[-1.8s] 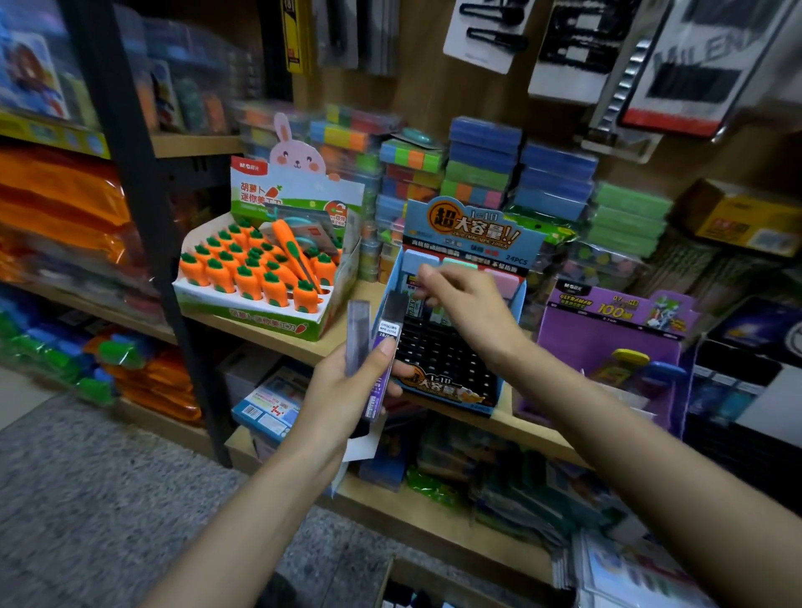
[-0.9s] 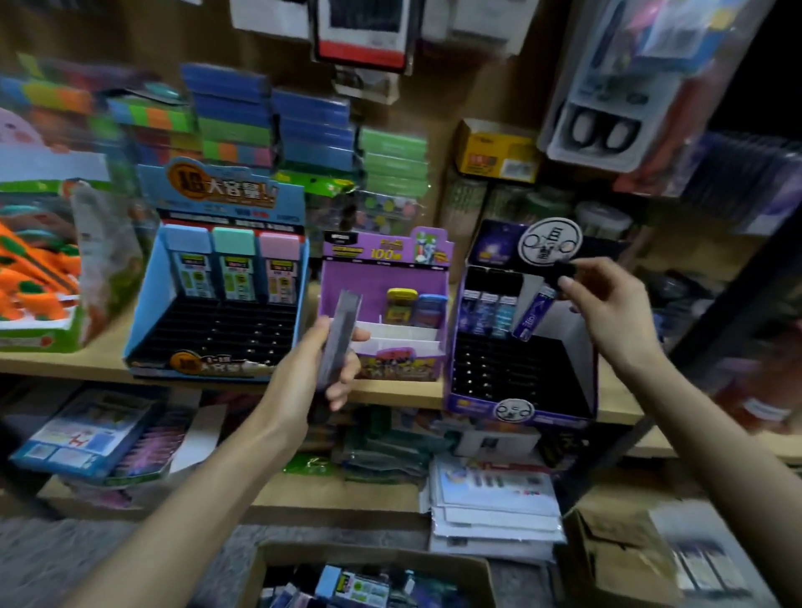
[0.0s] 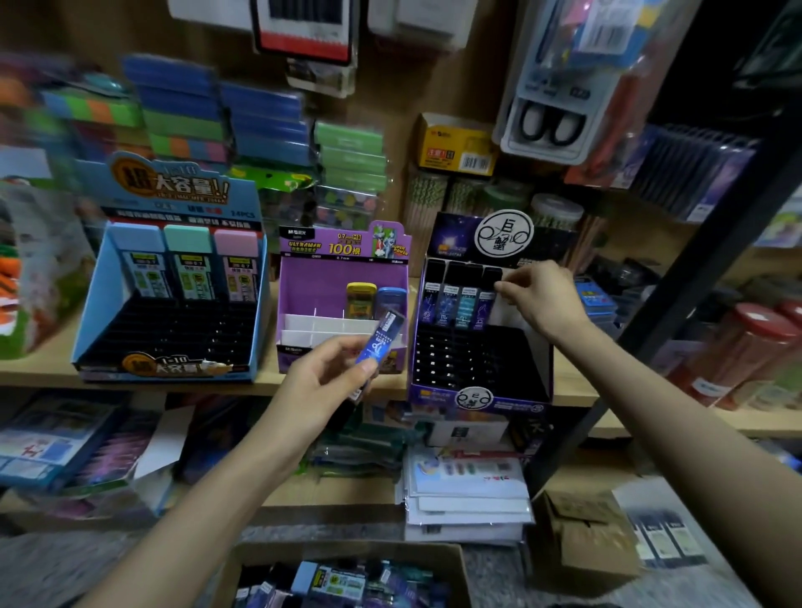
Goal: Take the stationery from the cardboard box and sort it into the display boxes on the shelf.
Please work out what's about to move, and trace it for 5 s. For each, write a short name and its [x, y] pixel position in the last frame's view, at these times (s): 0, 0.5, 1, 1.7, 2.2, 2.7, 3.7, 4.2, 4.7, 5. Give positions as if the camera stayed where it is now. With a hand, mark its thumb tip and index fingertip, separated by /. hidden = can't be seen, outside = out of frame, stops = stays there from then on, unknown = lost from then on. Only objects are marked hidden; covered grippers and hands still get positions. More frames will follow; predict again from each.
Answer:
blue lead case with black cap: [373, 353] [387, 362] [407, 412] [516, 296] [509, 301] stops
left hand: [372, 361]/[381, 342] [371, 377]/[368, 354] [400, 387]/[407, 371] [484, 398]/[482, 344] [485, 398]/[483, 345] [483, 394]/[480, 351] outside outside outside outside
right hand: [497, 281]/[503, 286] [431, 353]/[428, 351] [418, 378]/[409, 366] [532, 274]/[534, 268] [522, 281]/[525, 263] [522, 296]/[519, 264] outside/[402, 579] outside/[388, 593] outside/[400, 602] outside/[391, 601]

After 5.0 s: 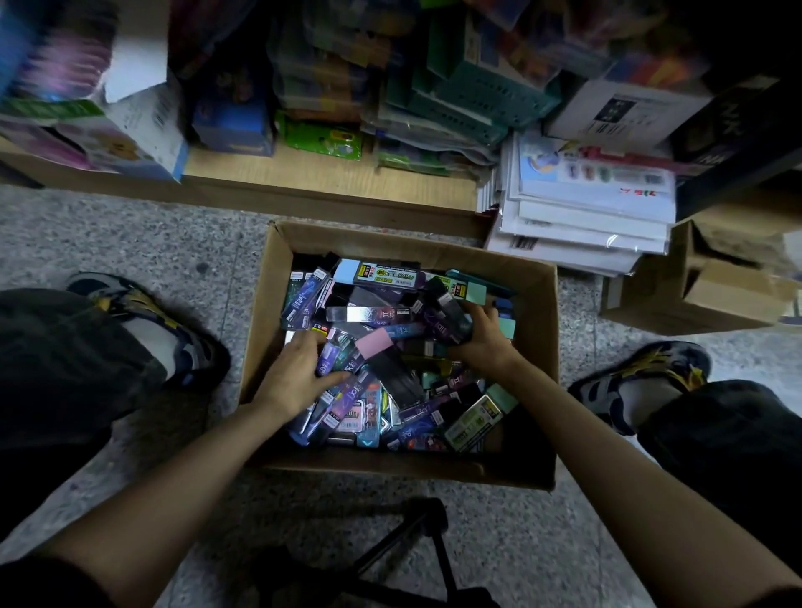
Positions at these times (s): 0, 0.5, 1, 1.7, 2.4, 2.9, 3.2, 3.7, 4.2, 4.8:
teal lead case with black cap: hidden hidden hidden [450, 337] [618, 329] hidden hidden outside hidden hidden
violet lead case with black cap: hidden hidden hidden [421, 341] [431, 291] hidden hidden hidden hidden hidden
indigo lead case with black cap: hidden [336, 355] [325, 342] [390, 350] [368, 273] hidden hidden hidden hidden hidden
left hand: [350, 373]/[326, 349] [341, 387]/[318, 375] [349, 341]/[337, 337] [445, 345]/[443, 326] [481, 306]/[453, 250] unknown
right hand: [439, 348]/[456, 306] [427, 329]/[449, 309] [441, 343]/[443, 334] [428, 352]/[426, 331] [611, 265]/[554, 293] unknown

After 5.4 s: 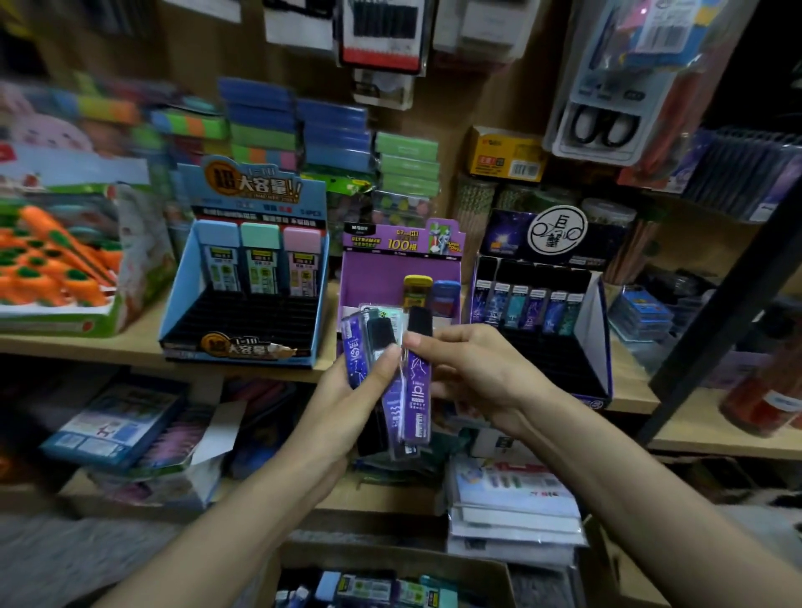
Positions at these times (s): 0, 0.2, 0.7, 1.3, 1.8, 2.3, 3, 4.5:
violet lead case with black cap: [417, 376] [443, 332] [496, 294] [482, 304] stops
dark blue lead case with black cap: [390, 389] [387, 372] [350, 337] [372, 346] [410, 381] [452, 396] [513, 294] hidden
indigo lead case with black cap: [356, 361] [351, 342] [312, 314] [335, 317] [378, 346] [392, 355] [387, 350] [386, 367]
teal lead case with black cap: hidden hidden hidden hidden hidden [421, 358] [414, 355] [417, 374]
wide lead case with mint cap: hidden [383, 302] [343, 278] [365, 272] [411, 296] [429, 326] [426, 326] [440, 374]
left hand: [403, 351]/[409, 332] [395, 338]/[398, 319] [353, 300]/[357, 286] [377, 318]/[378, 297] [426, 354]/[426, 326] [433, 356]/[439, 331] [426, 345]/[429, 323] [428, 373]/[440, 342]
right hand: [400, 342]/[400, 354] [434, 295]/[451, 309] [502, 273]/[506, 273] [475, 285]/[496, 295] [399, 305]/[419, 331] [447, 344]/[463, 356] [522, 267]/[529, 266] [444, 311]/[436, 323]

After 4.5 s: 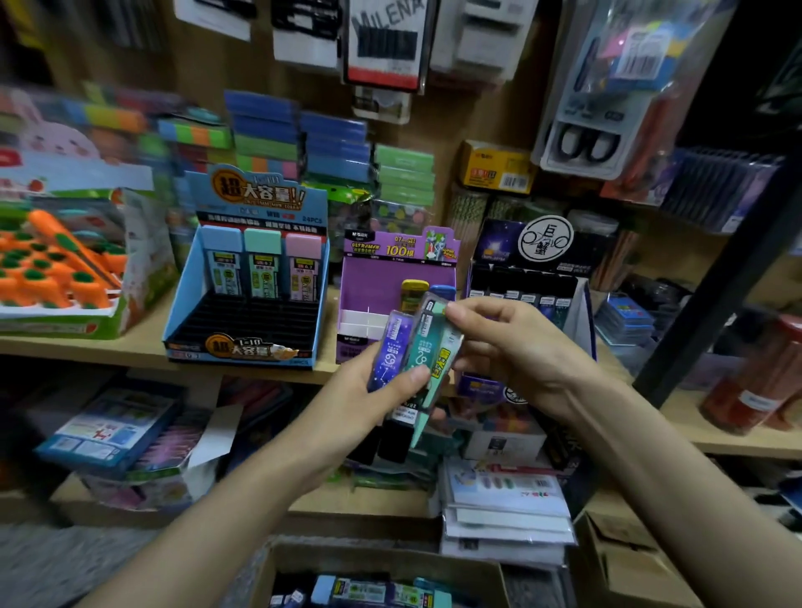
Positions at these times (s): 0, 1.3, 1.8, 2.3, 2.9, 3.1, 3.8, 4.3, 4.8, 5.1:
indigo lead case with black cap: [388, 364] [228, 323] [91, 311] [110, 329] [190, 342] [282, 397] [451, 330] [433, 378] [501, 367] [548, 299]
teal lead case with black cap: [417, 370] [257, 297] [128, 307] [144, 319] [219, 335] [312, 399] [464, 350] [422, 405] [440, 395] [410, 368]
wide lead case with mint cap: [439, 370] [302, 372] [266, 239] [255, 268] stops
left hand: [428, 368]/[439, 340] [265, 326]/[269, 310] [127, 299]/[143, 292] [140, 320]/[151, 308] [216, 345]/[225, 338] [311, 411]/[323, 403] [421, 367]/[417, 359] [428, 347]/[437, 344] [452, 362]/[456, 368] [420, 338]/[428, 347]
right hand: [443, 311]/[435, 322] [288, 289]/[282, 307] [283, 211]/[283, 212] [265, 235]/[264, 235] [247, 286]/[242, 277] [296, 355]/[296, 350] [501, 325]/[492, 335] [458, 357]/[460, 356] [513, 321]/[510, 314] [562, 271]/[568, 263]

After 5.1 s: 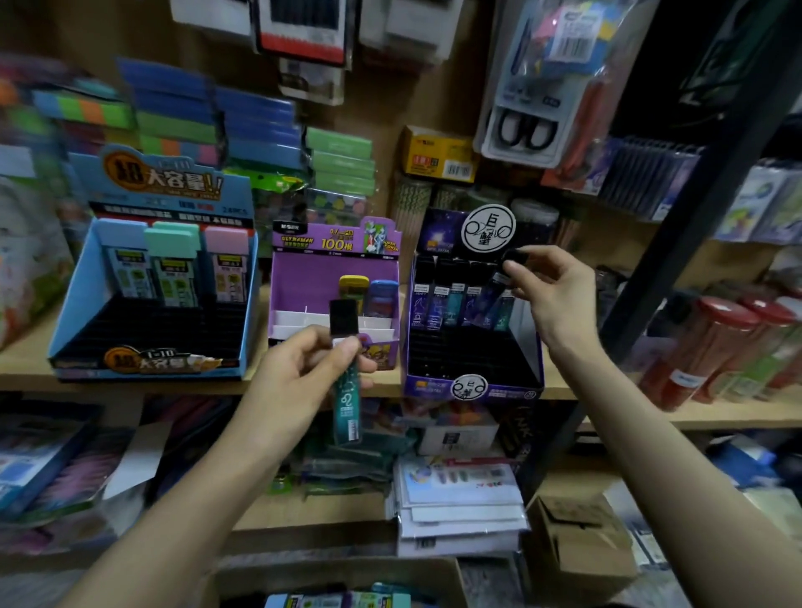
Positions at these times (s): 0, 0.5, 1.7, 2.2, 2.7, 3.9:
indigo lead case with black cap: [493, 291] [461, 301] stops
teal lead case with black cap: [346, 374] [343, 377] [498, 293] [479, 304] stops
left hand: [354, 340]/[363, 349] [354, 347]/[364, 353] [428, 358]/[395, 324] [423, 356]/[394, 331] [407, 353]/[400, 325] outside
right hand: [505, 262]/[510, 253] [467, 278]/[472, 268] [512, 266]/[514, 258] [485, 278]/[490, 268] [496, 280]/[506, 274] outside

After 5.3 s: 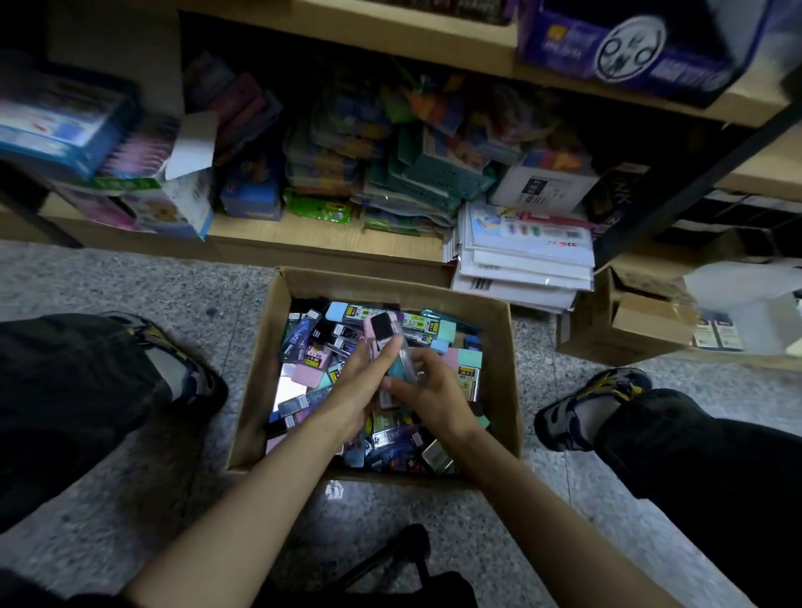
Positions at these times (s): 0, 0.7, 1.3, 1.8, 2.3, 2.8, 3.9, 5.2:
gray-blue lead case with black cap: hidden [535, 151] outside outside outside hidden outside outside
turquoise lead case with black cap: [391, 351] [377, 174] outside outside outside outside outside outside
wide lead case with pink cap: [380, 355] [413, 166] outside outside outside outside outside outside
left hand: [403, 337]/[402, 333] [401, 111]/[422, 123] outside outside outside outside outside outside
right hand: [384, 378]/[392, 363] [544, 136]/[555, 119] outside outside outside outside outside outside

